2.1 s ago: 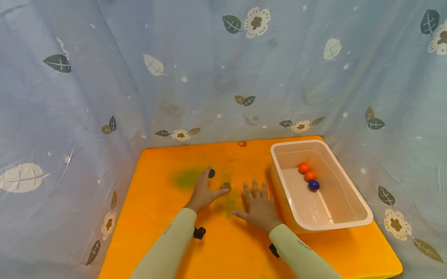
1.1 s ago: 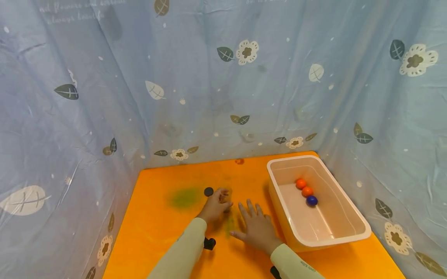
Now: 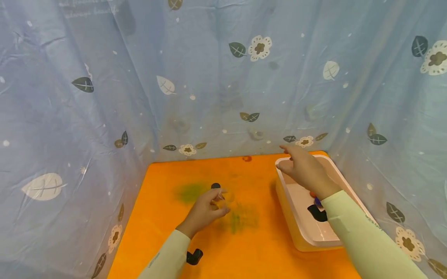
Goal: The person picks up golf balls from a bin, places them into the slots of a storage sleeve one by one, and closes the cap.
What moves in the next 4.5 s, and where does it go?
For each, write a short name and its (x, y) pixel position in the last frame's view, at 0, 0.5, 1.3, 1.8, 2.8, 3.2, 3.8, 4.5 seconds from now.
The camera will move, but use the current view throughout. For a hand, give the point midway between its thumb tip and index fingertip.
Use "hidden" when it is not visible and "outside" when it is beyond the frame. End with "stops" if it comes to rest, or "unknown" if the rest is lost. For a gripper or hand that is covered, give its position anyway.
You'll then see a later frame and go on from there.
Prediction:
clear plastic storage sleeve: (223, 203) (222, 215) (226, 220) (224, 221) (222, 221) (222, 222) (223, 222) (222, 219)
blue golf ball: (318, 202) (318, 202) (314, 201) (312, 200) (296, 192) (294, 182) (291, 158) (252, 177)
left hand: (232, 202) (234, 215) (237, 222) (235, 224) (234, 223) (234, 224) (235, 223) (235, 220)
right hand: (279, 155) (298, 170) (312, 200) (310, 201) (294, 198) (292, 184) (291, 158) (252, 179)

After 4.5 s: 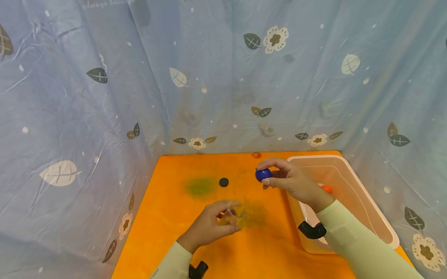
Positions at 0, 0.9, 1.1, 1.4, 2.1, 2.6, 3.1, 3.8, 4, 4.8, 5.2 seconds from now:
blue golf ball: (263, 174) (242, 203) (242, 203) (229, 216) stops
orange golf ball: (327, 196) (327, 196) (327, 196) (327, 196) (327, 196) (327, 196) (327, 196) (326, 193) (326, 193) (317, 179) (319, 163)
right hand: (263, 176) (241, 207) (241, 207) (243, 204) (270, 169) (303, 151) (316, 179) (323, 201) (324, 202) (311, 185) (316, 168)

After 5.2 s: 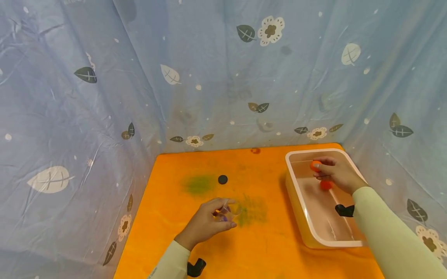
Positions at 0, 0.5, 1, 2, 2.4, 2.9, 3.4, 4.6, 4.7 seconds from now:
orange golf ball: (316, 166) (304, 154) (281, 158) (242, 199) (239, 203) (228, 215) (225, 215) (221, 213) (221, 213)
right hand: (316, 165) (305, 154) (282, 157) (243, 199) (238, 204) (244, 197) (258, 181) (313, 166) (315, 168)

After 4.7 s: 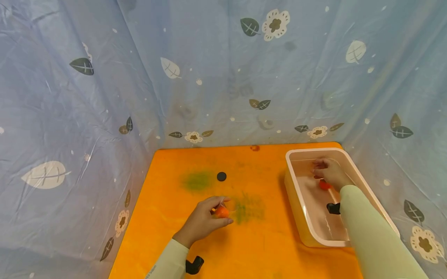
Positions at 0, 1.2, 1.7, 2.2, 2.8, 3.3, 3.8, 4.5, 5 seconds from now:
orange golf ball: (325, 184) (315, 181) (316, 170) (316, 154) (304, 140) (279, 148) (252, 171) (234, 197) (229, 204)
left hand: (233, 217) (233, 215) (235, 214) (236, 213) (232, 216) (233, 214) (235, 209) stops
right hand: (315, 166) (315, 181) (314, 169) (313, 151) (300, 137) (277, 147) (252, 171) (233, 198) (233, 199)

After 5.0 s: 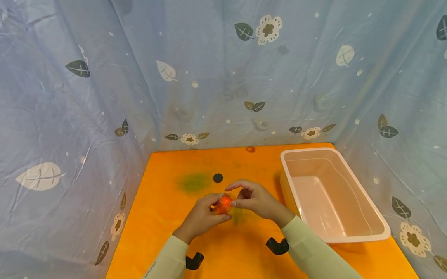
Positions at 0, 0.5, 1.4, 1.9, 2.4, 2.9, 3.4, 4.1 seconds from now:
clear plastic storage sleeve: (221, 207) (219, 209) (202, 214) (194, 216) (196, 217) (203, 214) (207, 213) (215, 207)
orange golf ball: (219, 209) (216, 212) (200, 217) (193, 220) (195, 221) (201, 217) (205, 215) (213, 210)
orange golf ball: (226, 201) (224, 204) (205, 211) (197, 212) (199, 213) (206, 211) (210, 208) (219, 203)
round black cap: (218, 177) (218, 177) (218, 177) (217, 178) (218, 181) (224, 181) (233, 185) (233, 188)
left hand: (232, 209) (230, 210) (212, 215) (204, 217) (205, 218) (212, 216) (216, 214) (225, 209)
right hand: (230, 198) (229, 185) (218, 178) (215, 179) (216, 182) (221, 182) (229, 186) (230, 191)

